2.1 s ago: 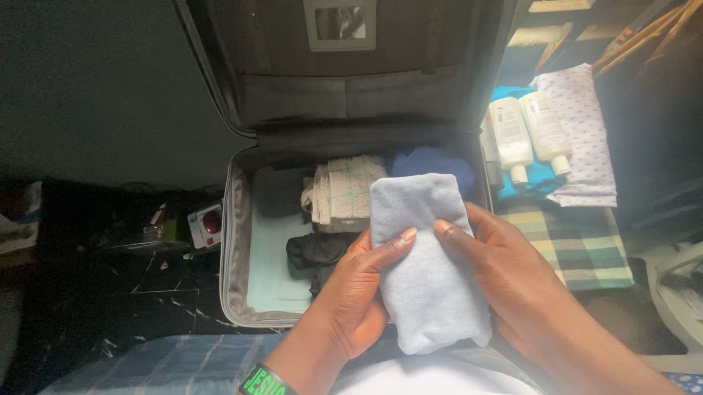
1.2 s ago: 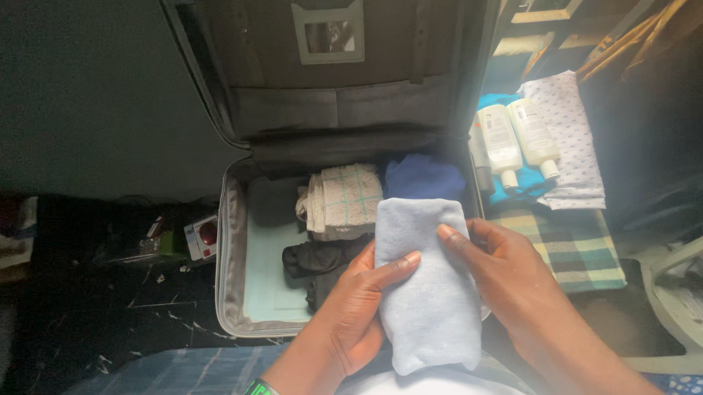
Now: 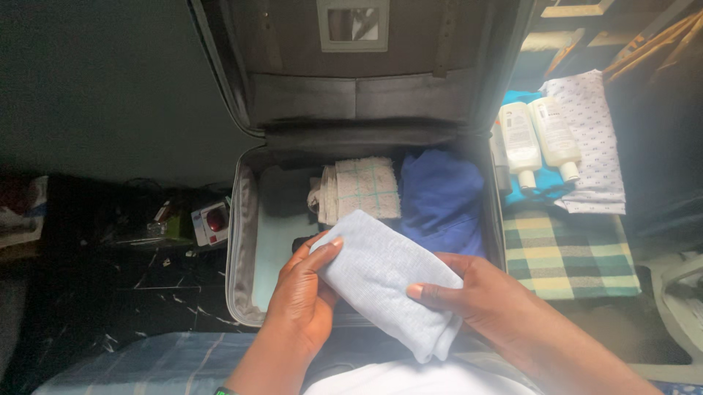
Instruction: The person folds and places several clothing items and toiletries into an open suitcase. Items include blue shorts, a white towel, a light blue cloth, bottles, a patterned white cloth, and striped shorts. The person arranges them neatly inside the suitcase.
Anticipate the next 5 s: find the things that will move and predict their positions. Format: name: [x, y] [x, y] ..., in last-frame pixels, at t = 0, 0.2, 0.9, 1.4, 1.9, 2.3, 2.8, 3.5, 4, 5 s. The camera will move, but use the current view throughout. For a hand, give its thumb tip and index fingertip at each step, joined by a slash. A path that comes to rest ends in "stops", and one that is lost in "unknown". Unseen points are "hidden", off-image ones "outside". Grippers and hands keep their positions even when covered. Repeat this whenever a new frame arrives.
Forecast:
folded light blue cloth: [387, 283] [386, 282] [393, 293] [371, 259] [333, 251] [314, 248] [301, 242] [300, 247] [299, 244] [284, 245]
left hand: [337, 240]/[335, 231] [332, 237]/[330, 229] [336, 265]/[341, 267] [316, 269]/[320, 259] [291, 278]/[288, 262] [269, 285]/[269, 268] [246, 280]/[249, 264] [265, 283]/[270, 265] [261, 285]/[270, 268] [290, 299]/[281, 305]
right hand: [409, 287]/[411, 271] [411, 279]/[415, 270] [422, 246]/[419, 257] [432, 193]/[410, 212] [334, 223]/[331, 219] [303, 236]/[307, 218] [294, 234]/[300, 219] [288, 248]/[310, 225] [291, 279]/[287, 273] [303, 265]/[285, 244]

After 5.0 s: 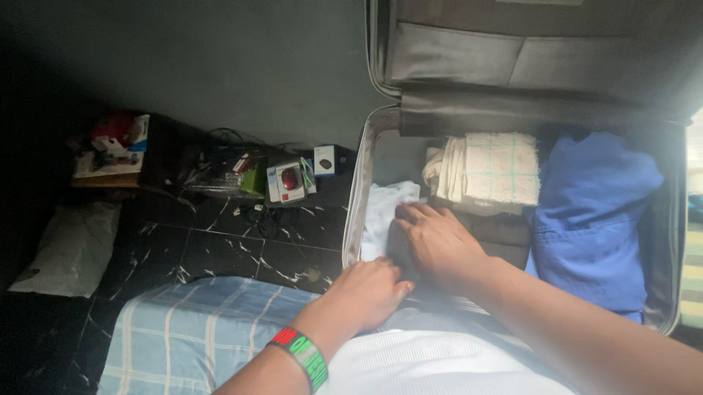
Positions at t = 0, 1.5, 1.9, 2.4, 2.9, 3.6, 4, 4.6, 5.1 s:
folded light blue cloth: [384, 222] [390, 231] [384, 240] stops
left hand: [407, 282]/[390, 285] [418, 298]/[405, 299] [441, 292]/[435, 274] [581, 328]/[562, 299] outside/[676, 284] outside outside/[700, 191] outside/[692, 197] outside/[700, 197]
right hand: [418, 248]/[398, 222] [429, 278]/[419, 264] [490, 278]/[480, 262] [573, 300]/[552, 276] [691, 289]/[649, 265] outside outside outside outside

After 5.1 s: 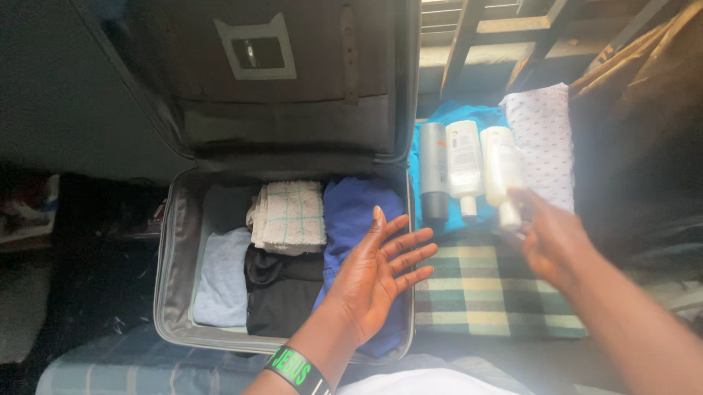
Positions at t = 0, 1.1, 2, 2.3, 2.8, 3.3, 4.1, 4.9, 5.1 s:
white lotion bottle: [502, 171] [400, 259] [354, 275] [322, 281] [249, 287] [218, 247] [239, 220] [221, 224] [224, 225]
white lotion bottle: [464, 162] [462, 161] [426, 235] [359, 265] [275, 275] [238, 241] [238, 220] [229, 222] [231, 222]
left hand: [376, 210]/[406, 222] [398, 248]/[418, 247] [343, 268]/[359, 256] [302, 278]/[321, 263] [216, 293]/[235, 279] [190, 257]/[198, 242] [215, 231]/[208, 215] [203, 285]/[209, 252] [206, 289]/[208, 257]
right hand: [514, 193]/[509, 200] [462, 173]/[480, 167] [437, 265]/[432, 248] [355, 290]/[367, 272] [261, 300]/[283, 282] [229, 264]/[243, 248] [238, 243]/[241, 215] [228, 271]/[224, 234] [233, 278]/[226, 237]

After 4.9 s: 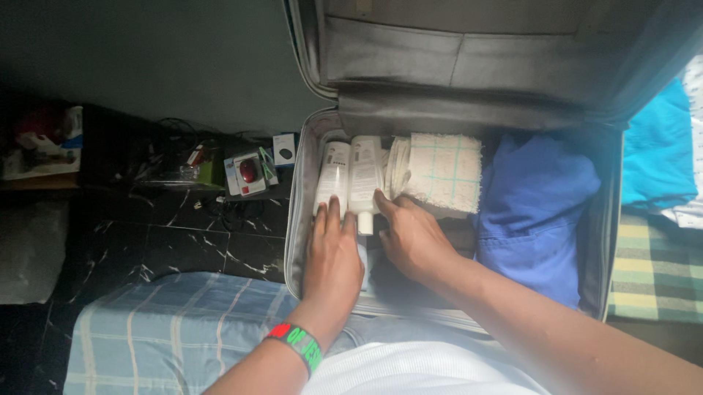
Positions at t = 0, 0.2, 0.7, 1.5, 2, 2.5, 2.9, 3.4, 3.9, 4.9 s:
gray spray can: [619, 132] [619, 132] [619, 132] [619, 132] [608, 129] outside [516, 185] [385, 201] [351, 187] [343, 183]
left hand: [345, 248]/[347, 211] [344, 252]/[342, 216] [346, 258]/[352, 211] [421, 261]/[419, 232] [452, 263]/[447, 239] [461, 255]/[454, 232] [495, 232]/[481, 220] [390, 243]/[392, 234] [347, 225]/[337, 211] [338, 240]/[325, 204]
right hand: [388, 234]/[379, 191] [392, 242]/[378, 194] [390, 254]/[372, 208] [597, 157]/[624, 145] [588, 162]/[606, 152] outside/[684, 160] [524, 252]/[515, 210] [395, 261]/[400, 223] [354, 227]/[364, 203] [352, 226]/[359, 195]

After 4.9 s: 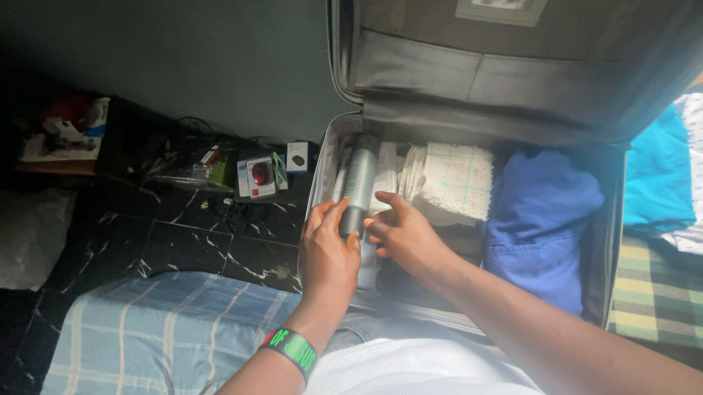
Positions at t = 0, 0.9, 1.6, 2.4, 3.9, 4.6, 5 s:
gray spray can: [359, 184] [335, 192] stops
white patterned shorts: [692, 176] [692, 176] [692, 176] outside [655, 262] [583, 257] [694, 291]
left hand: [354, 235]/[346, 200] [491, 280]/[486, 264] [560, 301]/[549, 284] [565, 311]/[550, 293] [658, 234]/[608, 244] [613, 241]/[606, 238] outside
right hand: [370, 223]/[377, 195] [650, 238]/[625, 229] outside outside outside [674, 295]/[622, 236] outside/[652, 238]

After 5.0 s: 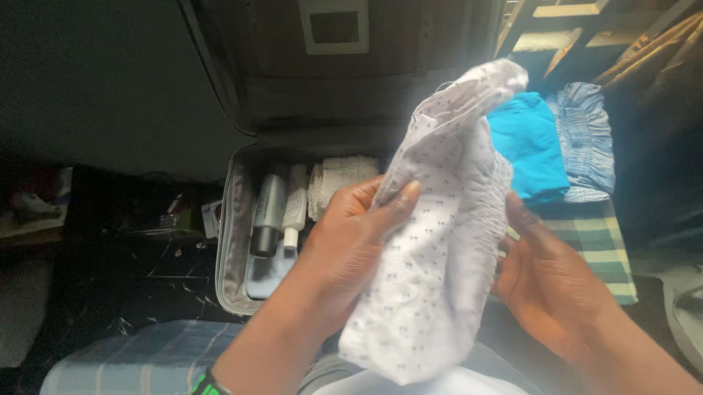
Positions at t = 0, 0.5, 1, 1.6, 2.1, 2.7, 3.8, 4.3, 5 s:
white patterned shorts: [439, 230] [376, 225] [359, 216] [358, 222] [382, 227] [334, 218] [316, 214] [320, 213] [340, 206]
left hand: [419, 186]/[444, 195] [308, 162]/[337, 152] [251, 198]/[265, 194] [334, 279]/[326, 248] [344, 279]/[341, 257] [316, 181]/[340, 189] [356, 238]/[327, 199] [338, 267]/[343, 226] [335, 281]/[352, 243]
right hand: [514, 194]/[467, 201] [458, 215]/[437, 220] [455, 195]/[459, 160] [431, 195]/[436, 205] [470, 200]/[480, 186] [346, 227]/[343, 202] [346, 212]/[358, 213] [348, 186]/[368, 191] [354, 153]/[374, 133]

